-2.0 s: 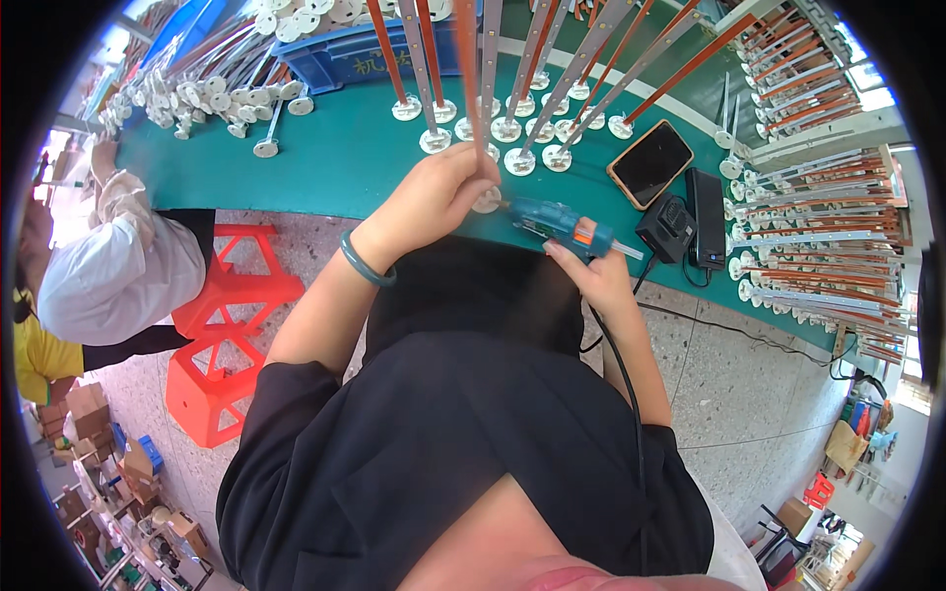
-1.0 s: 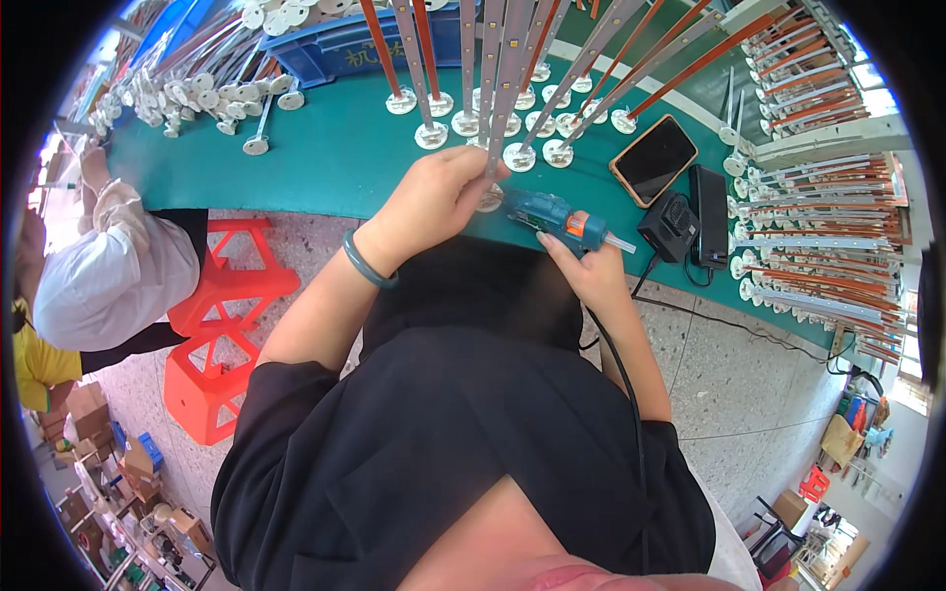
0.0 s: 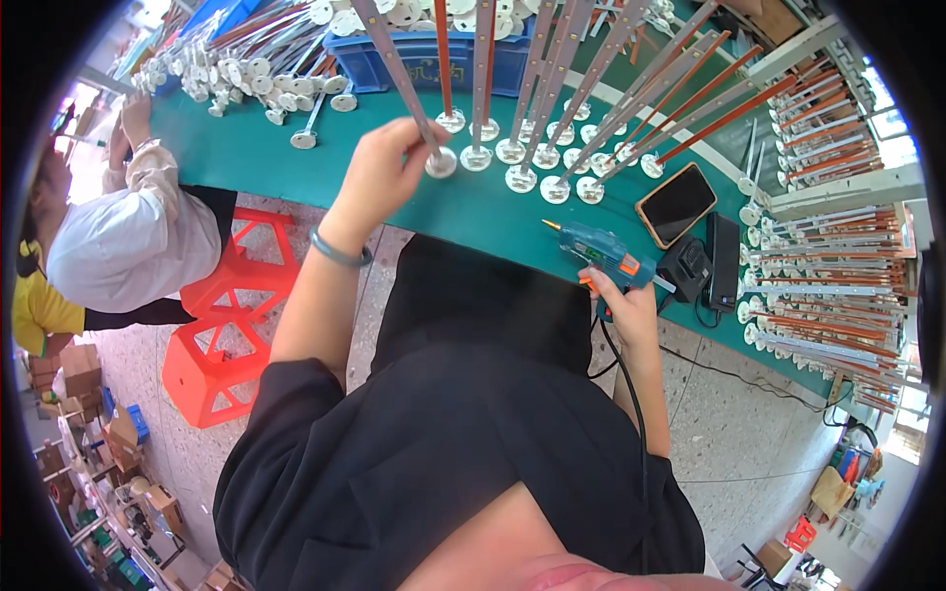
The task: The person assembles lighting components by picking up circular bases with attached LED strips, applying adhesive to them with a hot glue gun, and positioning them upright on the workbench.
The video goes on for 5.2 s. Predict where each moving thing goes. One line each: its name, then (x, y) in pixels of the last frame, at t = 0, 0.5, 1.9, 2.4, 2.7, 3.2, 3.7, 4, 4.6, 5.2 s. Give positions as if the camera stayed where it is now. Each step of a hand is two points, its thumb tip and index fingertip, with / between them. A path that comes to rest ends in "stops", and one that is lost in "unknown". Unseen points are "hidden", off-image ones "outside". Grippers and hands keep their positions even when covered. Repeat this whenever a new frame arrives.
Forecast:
teal hot glue gun: (606, 256) (611, 258) (617, 261) (611, 266) (655, 268) (694, 292) (690, 294) (680, 292) (659, 274) (649, 270)
LED strip on round white base: (401, 77) (422, 65) (423, 55) (388, 68) (512, 113) (691, 167) (670, 151) (678, 156) stops
left hand: (435, 146)/(444, 137) (433, 127)/(447, 104) (430, 104)/(422, 81) (406, 115)/(403, 113) (508, 198)/(509, 191) (626, 206)/(627, 196) (605, 220)/(621, 194) (590, 228)/(593, 213) (352, 164)/(353, 146) (303, 113)/(308, 108)
right hand: (592, 272)/(593, 262) (596, 275)/(598, 260) (601, 280)/(606, 259) (596, 286)/(602, 262) (642, 286)/(639, 264) (682, 306)/(673, 292) (678, 312)/(671, 294) (666, 309)/(659, 291) (645, 292)/(638, 280) (633, 286)/(631, 269)

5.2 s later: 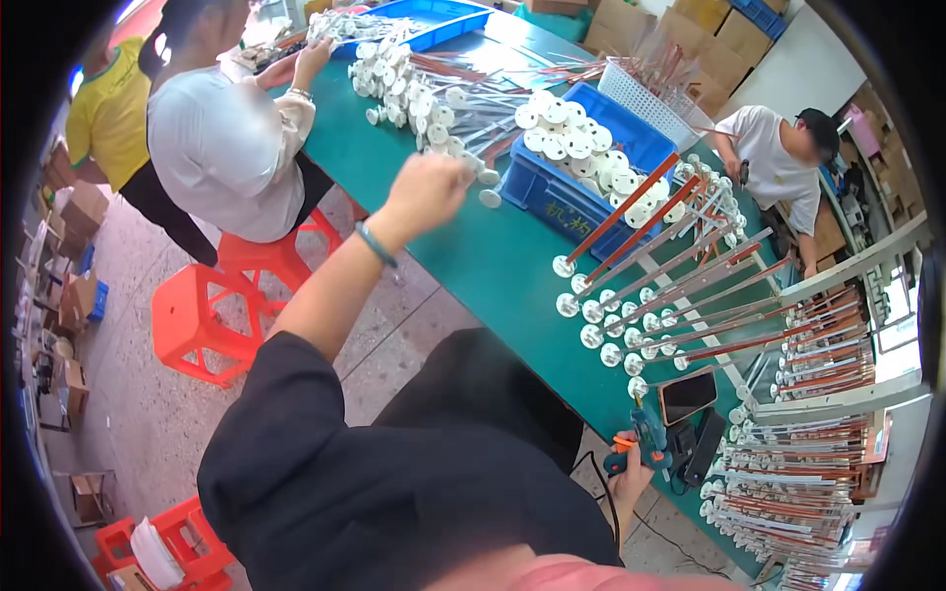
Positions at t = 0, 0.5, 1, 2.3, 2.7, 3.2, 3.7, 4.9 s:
teal hot glue gun: (649, 437) (648, 436) (651, 429) (637, 438) (636, 436) (634, 438) (614, 426) (598, 409)
LED strip on round white base: hidden (489, 83) (489, 151) (645, 326) (482, 259) (590, 271) (586, 280) (647, 321)
left hand: (459, 186)/(464, 185) (465, 90)/(461, 81) (450, 217)/(468, 213) (525, 348)/(533, 337) (489, 317)/(490, 304) (534, 336)/(530, 326) (574, 361)/(575, 356) (586, 369)/(583, 362)
right hand: (633, 446)/(635, 433) (632, 446)/(637, 432) (635, 440)/(638, 426) (617, 447)/(627, 430) (615, 446)/(625, 429) (614, 447)/(622, 431) (601, 440)/(610, 428) (584, 419)/(596, 420)

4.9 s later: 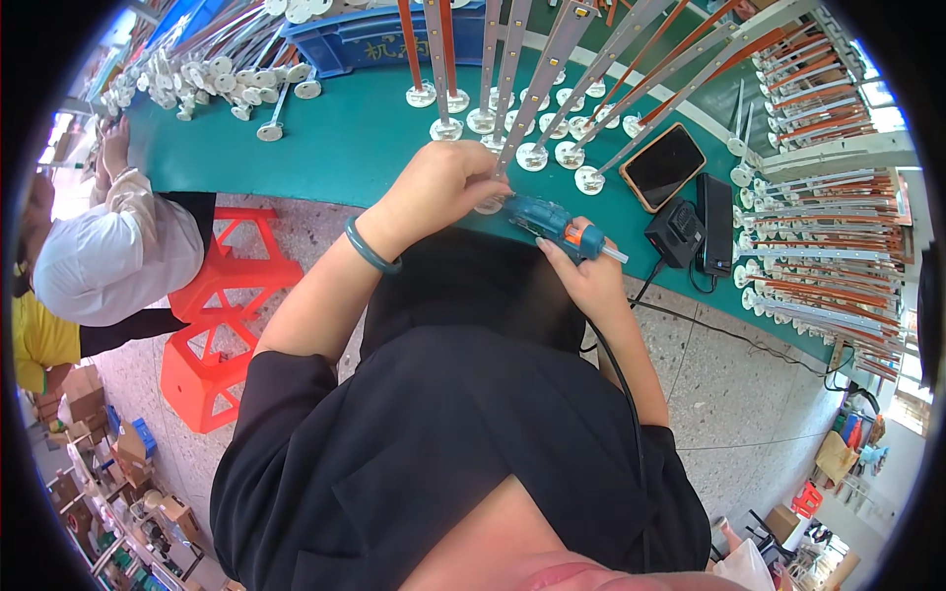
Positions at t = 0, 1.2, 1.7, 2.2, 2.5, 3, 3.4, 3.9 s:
teal hot glue gun: (554, 226) (560, 227) (564, 226) (632, 237) (630, 236) (643, 248) (644, 243) (634, 251)
LED strip on round white base: (535, 95) (519, 86) (523, 85) (623, 99) (623, 90) (628, 102) stops
LED strip on round white base: hidden hidden hidden hidden hidden hidden (250, 20) (160, 116)
left hand: (503, 189)/(494, 182) (501, 188)/(513, 178) (505, 186)/(516, 177) (561, 173)/(576, 159) (551, 179)/(568, 144) (293, 78)/(302, 72) (234, 45)/(235, 47) (204, 125)/(204, 124)
right hand: (542, 246)/(560, 239) (546, 247)/(565, 239) (550, 246)/(569, 239) (612, 254)/(610, 245) (612, 252)/(613, 235) (627, 266)/(631, 243) (629, 257)/(630, 240) (619, 272)/(620, 247)

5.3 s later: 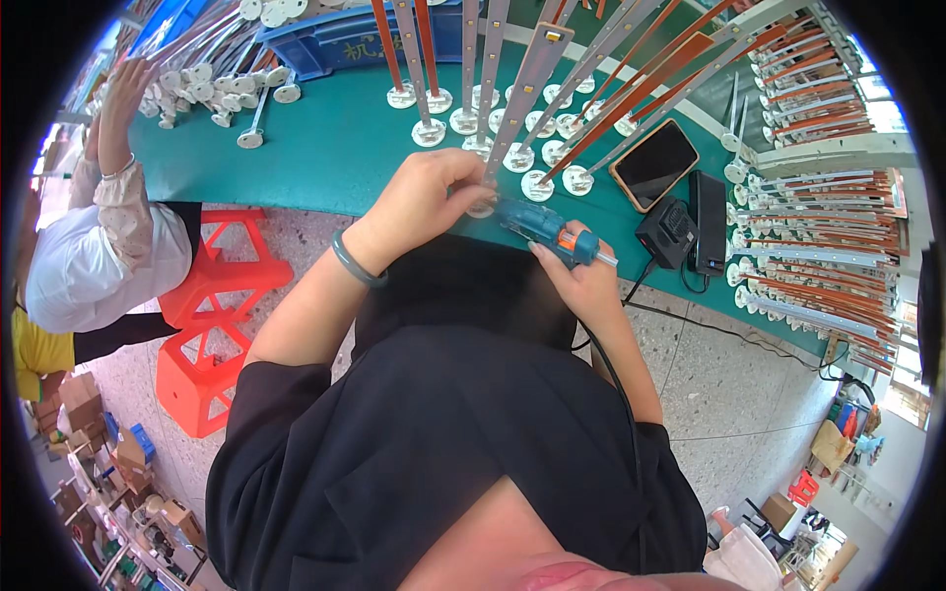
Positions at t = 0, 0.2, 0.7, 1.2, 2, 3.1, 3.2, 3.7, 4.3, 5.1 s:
teal hot glue gun: (547, 230) (548, 229) (567, 236) (561, 236) (559, 234) (594, 243) (596, 244) (594, 243) (597, 255) (598, 254)
LED strip on round white base: (519, 106) (519, 107) (451, 98) (539, 98) (528, 98) (513, 70) (495, 69) (508, 80) stops
left hand: (487, 193)/(475, 188) (481, 191)/(479, 186) (484, 191)/(491, 185) (493, 193)/(504, 185) (491, 195)/(502, 186) (493, 167)/(503, 154) (490, 166)/(499, 153) (482, 175)/(495, 154) (470, 218)/(496, 202) (505, 183)/(479, 170)
right hand: (534, 250)/(556, 245) (535, 250)/(557, 246) (548, 258)/(564, 248) (543, 259)/(562, 248) (545, 255)/(565, 252) (577, 261)/(580, 247) (576, 261)/(580, 247) (576, 263)/(582, 246) (580, 278)/(582, 253) (579, 279)/(582, 250)

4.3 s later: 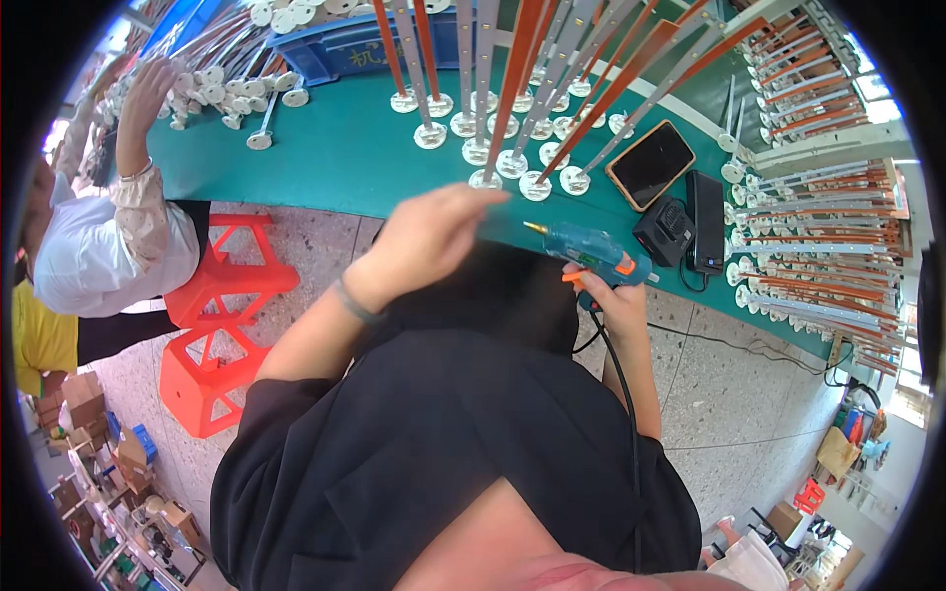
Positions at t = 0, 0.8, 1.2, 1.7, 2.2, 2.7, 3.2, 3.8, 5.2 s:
LED strip on round white base: (510, 86) (511, 81) (537, 85) (493, 81) (499, 88) stops
left hand: (469, 216)/(494, 200) (503, 184)/(479, 171) (490, 176)/(488, 169) (477, 174)/(467, 171) (439, 192)/(438, 189) (215, 187)/(223, 176) (258, 68)/(249, 77) (232, 47)/(233, 48) (212, 95)/(217, 92)
right hand: (578, 277)/(580, 252) (577, 278)/(581, 250) (574, 279)/(580, 249) (574, 279)/(580, 248) (576, 280)/(583, 245) (587, 275)/(592, 245) (593, 270)/(596, 243) (587, 270)/(591, 245) (568, 273)/(571, 253)

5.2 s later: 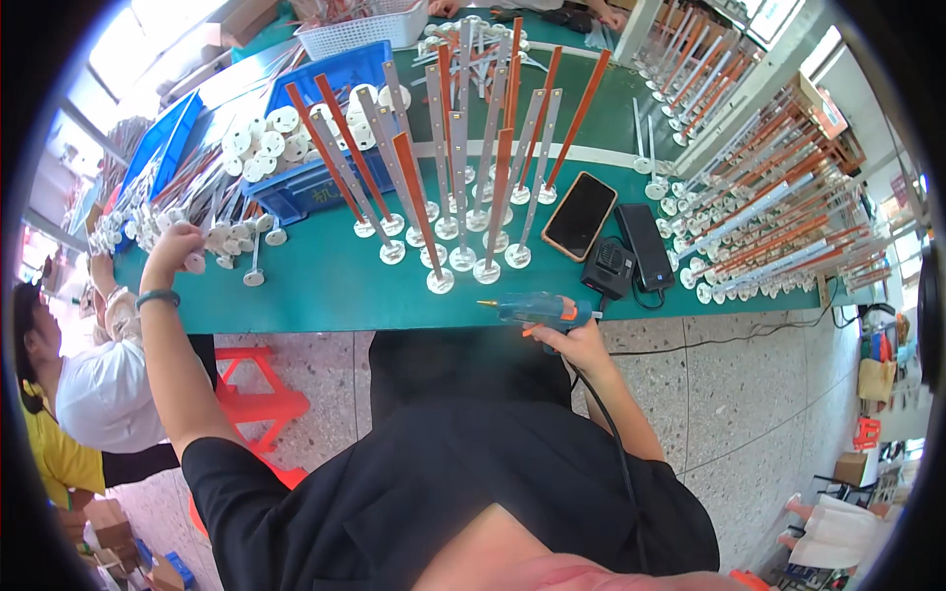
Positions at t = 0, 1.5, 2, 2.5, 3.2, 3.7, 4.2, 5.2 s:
teal hot glue gun: (542, 312) (496, 310) (506, 314) (495, 315) (512, 313) (511, 312) (511, 315) (544, 296)
LED strip on round white base: (192, 244) (427, 218) (456, 217) (448, 226) (393, 290) (453, 227) (466, 226) (349, 217)
left hand: (203, 240)/(207, 236) (427, 301)/(428, 295) (441, 303)/(438, 299) (445, 302)/(433, 303) (438, 313)/(443, 312) (449, 300)/(455, 291) (452, 304)/(456, 293) (405, 283)/(410, 272)
right hand: (534, 334)/(533, 317) (493, 332)/(503, 318) (502, 335)/(511, 323) (494, 334)/(506, 322) (508, 336)/(519, 323) (508, 335)/(521, 322) (507, 337)/(524, 325) (533, 321)/(535, 312)

